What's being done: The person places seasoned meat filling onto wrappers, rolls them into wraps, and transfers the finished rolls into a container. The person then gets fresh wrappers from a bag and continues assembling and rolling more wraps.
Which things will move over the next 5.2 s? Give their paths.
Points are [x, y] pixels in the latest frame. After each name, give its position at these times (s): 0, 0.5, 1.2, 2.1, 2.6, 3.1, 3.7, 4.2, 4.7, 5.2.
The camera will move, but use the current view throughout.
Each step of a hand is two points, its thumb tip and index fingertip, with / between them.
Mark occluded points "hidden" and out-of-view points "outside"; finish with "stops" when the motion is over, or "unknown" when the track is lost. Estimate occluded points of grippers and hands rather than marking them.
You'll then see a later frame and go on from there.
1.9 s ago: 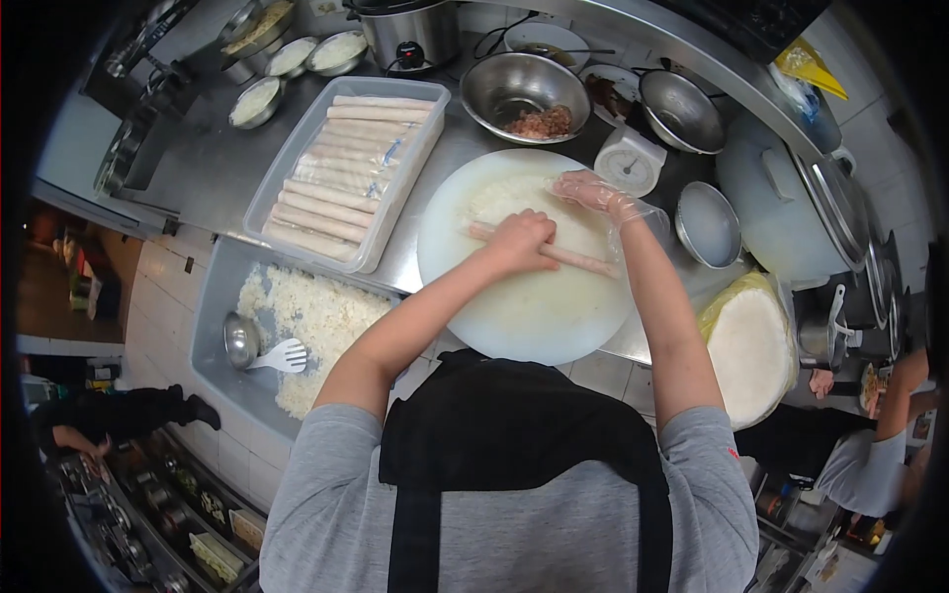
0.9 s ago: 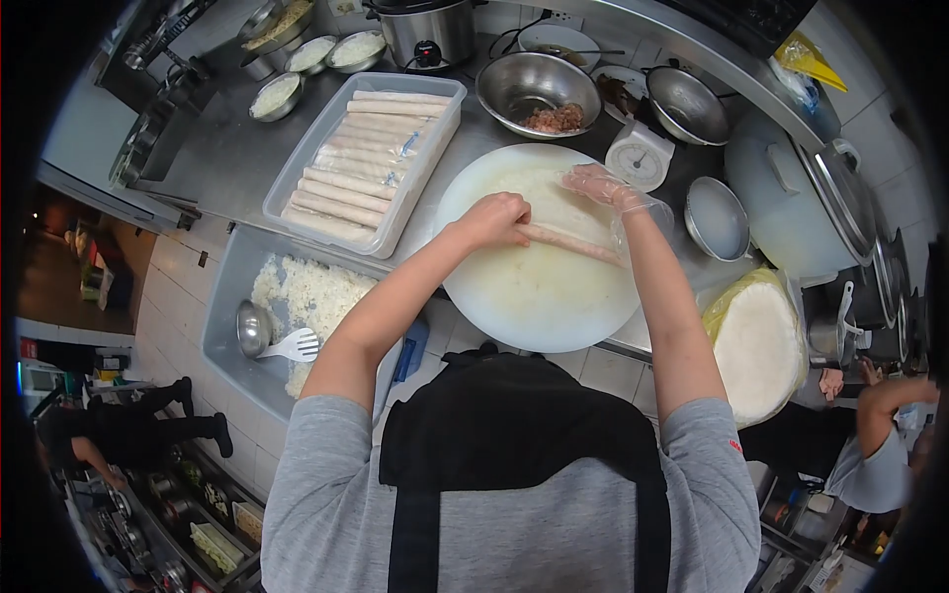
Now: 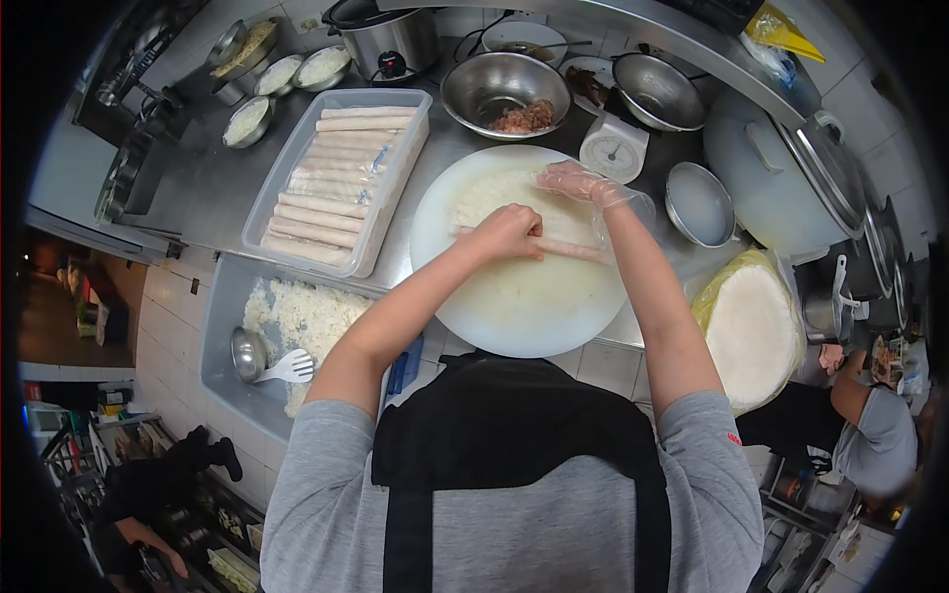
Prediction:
meat-filled spring roll: [532, 245] [532, 244] [532, 244] [535, 235] [536, 228] [530, 211] [531, 209] [523, 259] stops
left hand: [533, 255]/[531, 236] [573, 266]/[566, 246] [522, 256]/[515, 234] [483, 224]/[488, 211] [524, 253]/[532, 213] [531, 242]/[542, 211] [523, 215]/[539, 205] [535, 304]/[539, 258] [537, 304]/[538, 257] [533, 310]/[525, 259]
right hand: [533, 181]/[546, 180] [535, 184]/[542, 179] [555, 263]/[563, 242] [589, 244]/[596, 241] [603, 229]/[607, 221] [568, 221]/[567, 211] [560, 217]/[561, 208] [581, 247]/[581, 239] [689, 226]/[705, 215] [636, 211]/[647, 216]

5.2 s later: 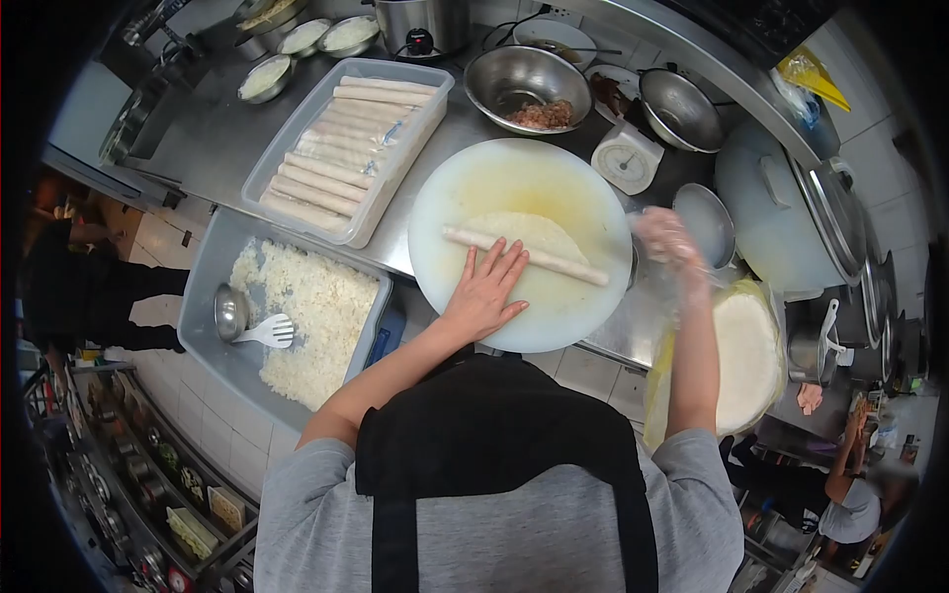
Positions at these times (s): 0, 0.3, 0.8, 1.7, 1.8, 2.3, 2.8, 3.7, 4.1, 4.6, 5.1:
right hand: [641, 222]/[651, 229] [547, 238]/[565, 227] [537, 235]/[557, 221] [642, 191]/[662, 202] [557, 214]/[580, 212] [506, 231]/[526, 213] [522, 236]/[544, 221] [576, 202]/[605, 207] [501, 223]/[517, 207] [555, 251]/[568, 237] [584, 263]/[606, 254]

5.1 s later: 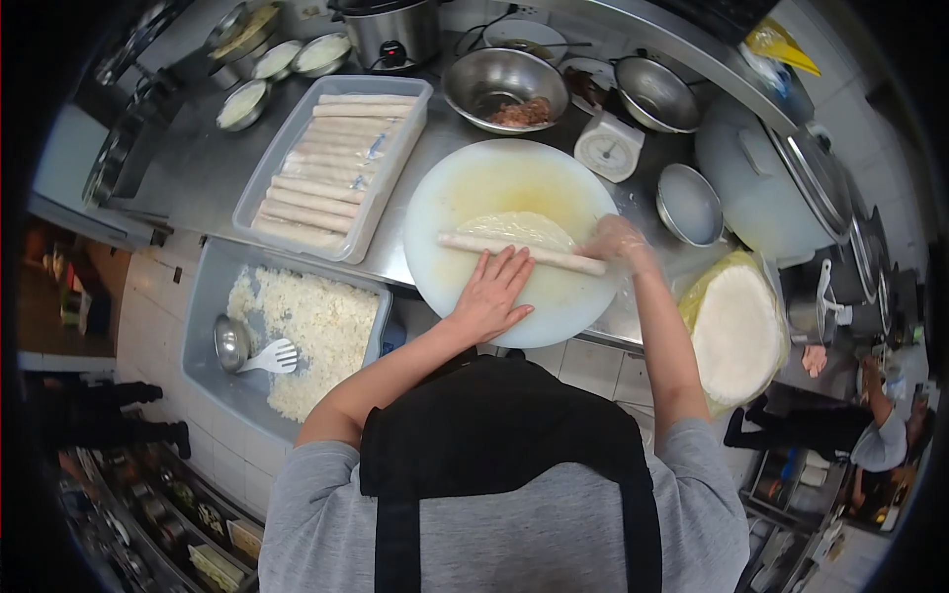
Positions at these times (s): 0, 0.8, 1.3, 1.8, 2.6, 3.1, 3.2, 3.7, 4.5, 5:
meat-filled spring roll: [523, 254] [526, 243] [518, 265] [510, 279] [518, 258] [517, 244] [517, 242] [519, 227] [524, 232] [528, 212]
left hand: [529, 309]/[529, 258] [521, 257]/[528, 228] [502, 272]/[510, 254] [479, 289]/[481, 269] [498, 267]/[506, 258] [508, 269]/[519, 247] [510, 262]/[520, 239] [512, 259]/[522, 233] [508, 240]/[519, 229] [547, 248]/[542, 198]
right hand: [579, 254]/[599, 243] [552, 253]/[557, 241] [551, 275]/[555, 260] [544, 299]/[550, 278] [546, 264]/[548, 254] [540, 252]/[543, 243] [535, 252]/[538, 244] [542, 241]/[547, 233] [546, 235]/[544, 226] [618, 217]/[619, 217]

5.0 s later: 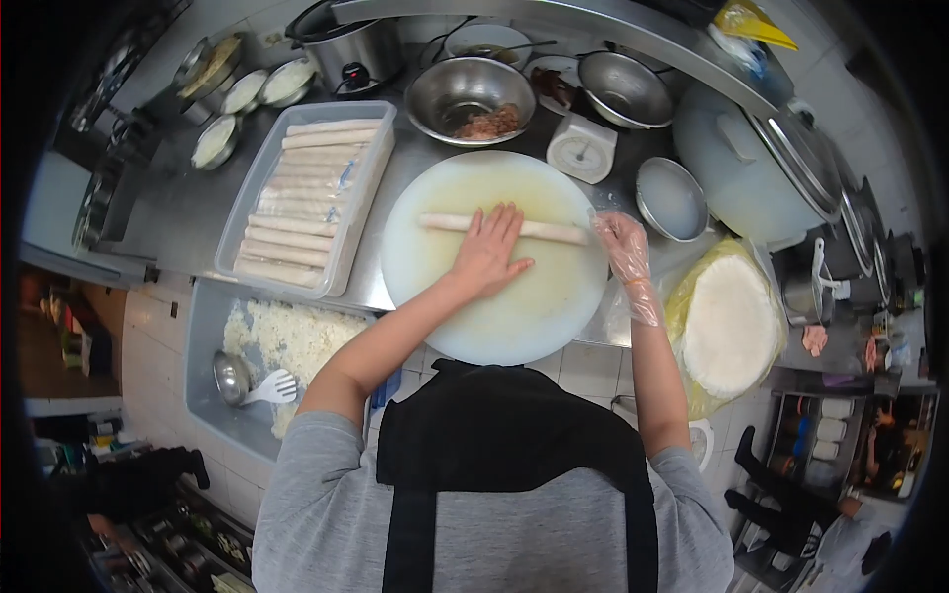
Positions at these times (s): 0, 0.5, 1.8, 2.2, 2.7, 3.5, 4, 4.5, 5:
meat-filled spring roll: [503, 227] [517, 201] [539, 254] [548, 233] [538, 216] [512, 262] [508, 271] [529, 244] [517, 257]
left hand: [526, 262]/[515, 211] [568, 216]/[564, 198] [613, 246]/[616, 216] [577, 197]/[560, 118] [571, 218]/[561, 218] [574, 248]/[569, 240] [562, 251]/[563, 251] [562, 220]/[563, 158] [572, 250]/[553, 250]
right hand: [595, 223]/[598, 221] [624, 265]/[624, 260] [558, 248]/[559, 212] [548, 247]/[527, 231] [565, 260]/[555, 211] [538, 259]/[532, 225] [537, 267]/[525, 226] [521, 272]/[510, 251] [564, 287]/[550, 240]

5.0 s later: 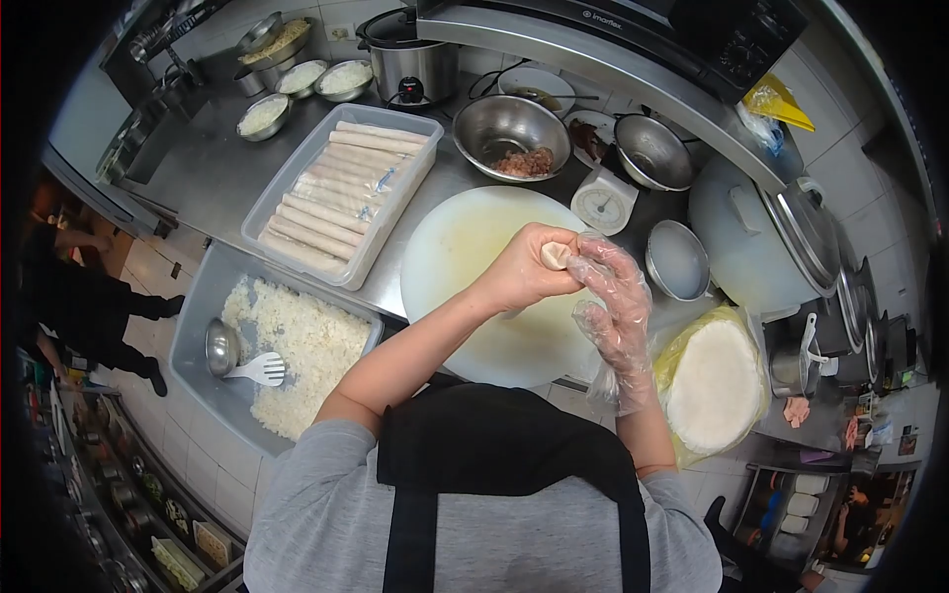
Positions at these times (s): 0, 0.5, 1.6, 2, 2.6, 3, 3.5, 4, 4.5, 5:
meat-filled spring roll: [540, 277] [541, 274] [521, 262] [536, 300] [541, 263] [543, 258] [538, 257] [541, 290] [574, 286] [585, 292]
left hand: [587, 281]/[570, 278] [587, 287]/[586, 279] [406, 199]/[493, 199] [577, 294]/[576, 287] [575, 256]/[581, 241] [579, 254]/[575, 249] [589, 238]/[586, 219] [593, 251]/[560, 266] [593, 282]/[586, 278] [606, 271]/[591, 268]
right hand: [577, 308]/[571, 268] [577, 290]/[573, 251] [601, 272]/[585, 258] [557, 272]/[544, 242] [547, 287]/[547, 251] [547, 252]/[554, 228] [592, 247]/[595, 215] [570, 287]/[552, 260] [571, 292]/[578, 264] [595, 284]/[591, 262]

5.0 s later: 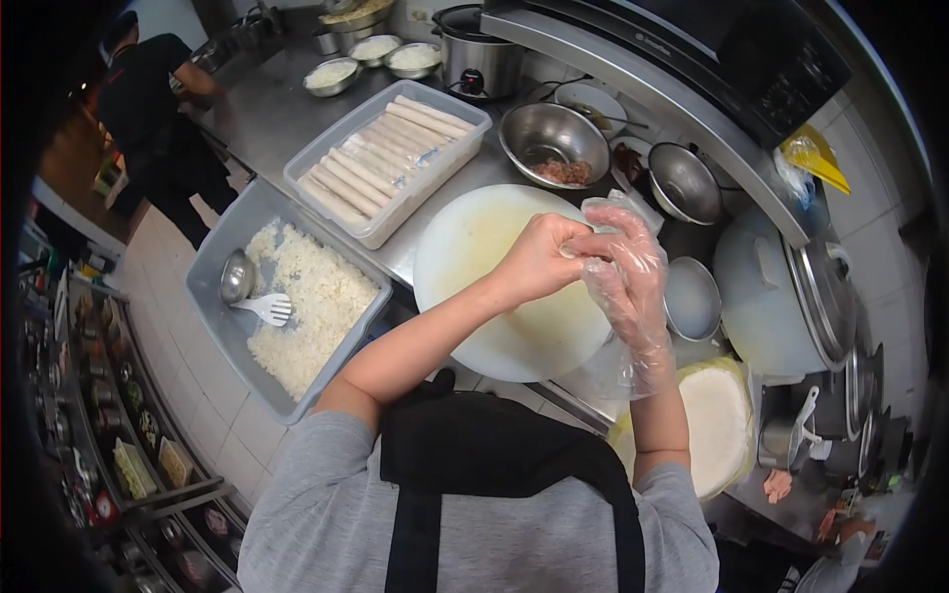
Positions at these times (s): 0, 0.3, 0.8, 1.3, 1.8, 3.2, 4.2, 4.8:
meat-filled spring roll: [560, 264] [533, 243] [383, 165] [390, 112] [391, 113] hidden hidden hidden
left hand: [601, 269]/[589, 265] [577, 260]/[572, 260] [281, 122]/[288, 105] [255, 155]/[262, 145] [347, 110]/[357, 110] [651, 397]/[652, 396] [673, 422]/[686, 404] [683, 415]/[687, 409]
right hand: [581, 270]/[584, 253] [533, 259]/[548, 239] [412, 191]/[415, 173] [400, 126]/[408, 111] [459, 98]/[460, 100] [645, 463]/[687, 436] [683, 424]/[686, 428] [719, 415]/[710, 416]

